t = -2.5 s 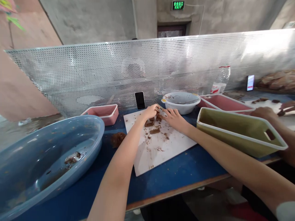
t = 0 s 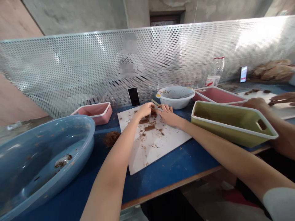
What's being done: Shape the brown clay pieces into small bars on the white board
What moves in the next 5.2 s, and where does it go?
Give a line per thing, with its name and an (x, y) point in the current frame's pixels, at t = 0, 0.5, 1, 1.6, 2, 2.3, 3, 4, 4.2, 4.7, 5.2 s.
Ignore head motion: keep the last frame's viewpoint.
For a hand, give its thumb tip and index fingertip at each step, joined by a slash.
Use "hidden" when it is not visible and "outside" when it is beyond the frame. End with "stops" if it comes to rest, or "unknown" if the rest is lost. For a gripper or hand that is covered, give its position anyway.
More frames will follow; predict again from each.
left hand: (149, 111)/(156, 108) (148, 111)/(156, 108) (148, 111)/(155, 107) (147, 111)/(155, 107) (147, 110)/(154, 106) (148, 111)/(155, 107) (147, 111)/(151, 112) stops
right hand: (164, 115)/(153, 110) (162, 115)/(154, 109) (162, 115)/(153, 109) (163, 115)/(156, 110) (162, 115)/(157, 112) (161, 115)/(157, 111) (160, 116)/(157, 114) stops

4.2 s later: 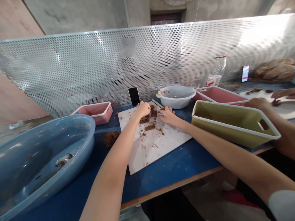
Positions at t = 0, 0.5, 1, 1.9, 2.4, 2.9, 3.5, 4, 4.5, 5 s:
small brown clay piece: hidden hidden hidden hidden hidden hidden (160, 114) (184, 93) hidden hidden
left hand: (148, 112)/(152, 113) (147, 112)/(151, 113) (147, 111)/(151, 113) (147, 110)/(151, 113) (138, 95)/(144, 96) (139, 97)/(146, 96) (128, 125)/(134, 124) (136, 128)/(143, 127) (141, 130)/(146, 128) (142, 129)/(145, 126)
right hand: (159, 116)/(157, 115) (159, 116)/(157, 114) (158, 116)/(157, 114) (159, 116)/(158, 114) (159, 115)/(158, 112) (159, 114)/(157, 111) (158, 115)/(156, 113) (182, 99)/(180, 97) unknown

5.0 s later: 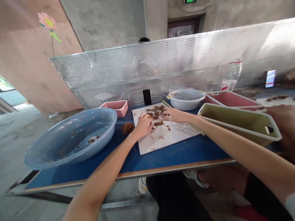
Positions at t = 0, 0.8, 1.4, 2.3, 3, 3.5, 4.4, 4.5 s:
left hand: (151, 123)/(155, 121) (152, 123)/(155, 122) (152, 123)/(155, 122) (151, 122)/(154, 120) (148, 122)/(152, 116) (144, 118)/(147, 113) stops
right hand: (164, 118)/(162, 117) (162, 122)/(161, 121) (162, 120)/(161, 120) (164, 115)/(167, 120) (165, 119)/(165, 119) (158, 118)/(158, 115) (155, 119)/(156, 118) (155, 118)/(156, 118)

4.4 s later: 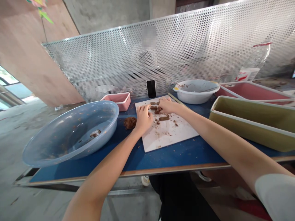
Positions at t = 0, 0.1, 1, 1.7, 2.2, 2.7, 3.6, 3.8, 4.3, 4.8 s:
left hand: (147, 114)/(152, 107) (147, 114)/(152, 107) (150, 115)/(153, 114) (156, 117)/(154, 117) (156, 117)/(155, 118) (155, 117)/(155, 118) (153, 116)/(153, 117) (151, 115)/(152, 115) (150, 115)/(152, 112) (150, 114)/(152, 112)
right hand: (160, 112)/(160, 112) (160, 112)/(160, 112) (161, 111)/(161, 111) (171, 114)/(167, 114) (171, 114)/(167, 114) (171, 114)/(167, 114) (169, 112)/(168, 113) (167, 111)/(166, 112) (167, 108)/(165, 110) (166, 111)/(164, 111)

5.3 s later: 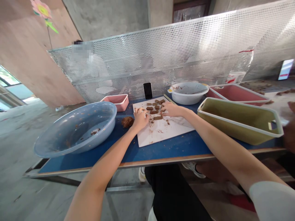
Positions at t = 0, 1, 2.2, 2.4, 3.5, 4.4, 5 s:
left hand: (147, 115)/(149, 113) (147, 115)/(150, 114) (155, 122)/(158, 120) (154, 122)/(157, 121) (153, 120)/(156, 119) (153, 120)/(156, 119) (150, 117)/(154, 110)

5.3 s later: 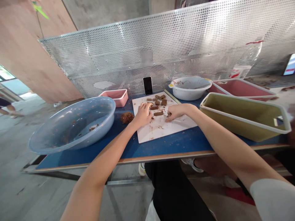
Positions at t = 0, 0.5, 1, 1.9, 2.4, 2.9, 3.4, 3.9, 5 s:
short brown clay bar: (169, 114) (177, 107) hidden hidden hidden hidden hidden hidden hidden
left hand: (150, 112)/(153, 106) (150, 112)/(153, 106) (152, 113)/(156, 107) (152, 113)/(156, 109) (152, 113)/(155, 110) (155, 120)/(154, 118) (157, 114)/(155, 114) (161, 111)/(159, 118) (158, 108)/(157, 113)
right hand: (166, 124)/(174, 118) (172, 110)/(173, 111) unknown

